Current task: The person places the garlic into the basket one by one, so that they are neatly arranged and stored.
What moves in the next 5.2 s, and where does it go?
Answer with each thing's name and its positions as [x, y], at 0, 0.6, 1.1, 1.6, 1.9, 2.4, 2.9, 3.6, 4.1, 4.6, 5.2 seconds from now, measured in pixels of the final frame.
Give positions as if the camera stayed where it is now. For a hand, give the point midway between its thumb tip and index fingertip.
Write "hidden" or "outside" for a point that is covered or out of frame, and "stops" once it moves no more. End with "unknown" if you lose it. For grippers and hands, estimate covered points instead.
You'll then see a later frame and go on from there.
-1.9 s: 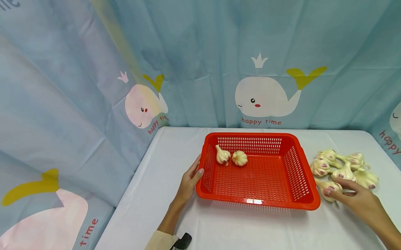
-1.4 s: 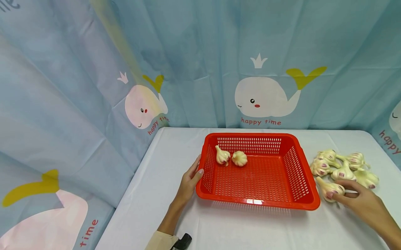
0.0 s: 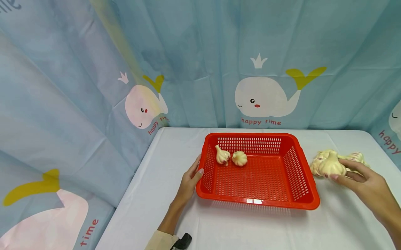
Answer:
white garlic bulb: [333, 167] [322, 156] [311, 148] [301, 138] [295, 133] [285, 127] [278, 126] [266, 131] [259, 137] [256, 145] [255, 152]
right hand: [334, 167] [324, 157] [316, 149] [306, 138] [300, 133] [288, 127] [280, 127] [266, 131] [260, 138] [256, 145] [255, 152]

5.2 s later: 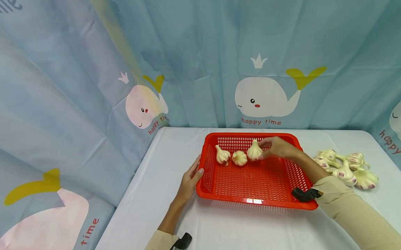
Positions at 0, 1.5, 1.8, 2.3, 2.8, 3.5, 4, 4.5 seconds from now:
right hand: [255, 152] [256, 155] [256, 155] [259, 154] [261, 147] [278, 146] [302, 150] [325, 156]

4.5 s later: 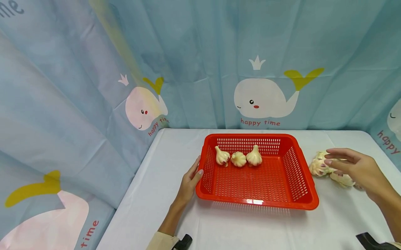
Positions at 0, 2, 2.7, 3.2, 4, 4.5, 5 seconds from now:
white garlic bulb: [366, 179] [366, 179] [366, 179] [365, 179] [366, 177] [365, 171] [352, 163]

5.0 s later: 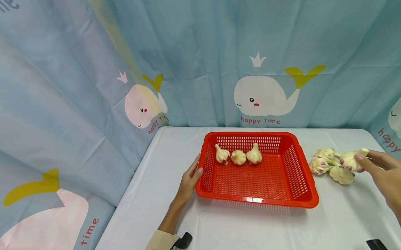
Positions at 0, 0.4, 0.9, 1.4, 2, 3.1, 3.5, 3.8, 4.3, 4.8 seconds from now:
white garlic bulb: [353, 162] [340, 156] [323, 149] [308, 142] [290, 134] [275, 139] [273, 145] [271, 148] [269, 153] [268, 157]
right hand: [361, 152] [348, 147] [329, 141] [312, 134] [294, 126] [273, 132] [271, 137] [268, 141] [266, 145] [266, 148]

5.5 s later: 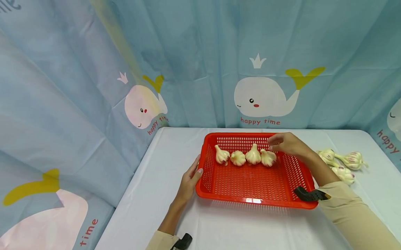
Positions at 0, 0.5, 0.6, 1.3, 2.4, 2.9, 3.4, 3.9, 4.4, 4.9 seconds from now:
right hand: [265, 145] [269, 142] [271, 142] [291, 144] [335, 158] [345, 163] [344, 168] [343, 171] [348, 168] [347, 169]

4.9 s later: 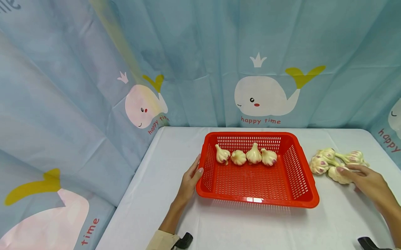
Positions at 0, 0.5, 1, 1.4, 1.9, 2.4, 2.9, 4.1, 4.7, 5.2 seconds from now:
white garlic bulb: [341, 174] [344, 175] [342, 165] [335, 160] [325, 154] [313, 151] [304, 146] [277, 134] [263, 135] [255, 139]
right hand: [348, 169] [350, 167] [347, 160] [335, 157] [324, 152] [313, 149] [303, 144] [278, 133] [262, 133] [253, 138]

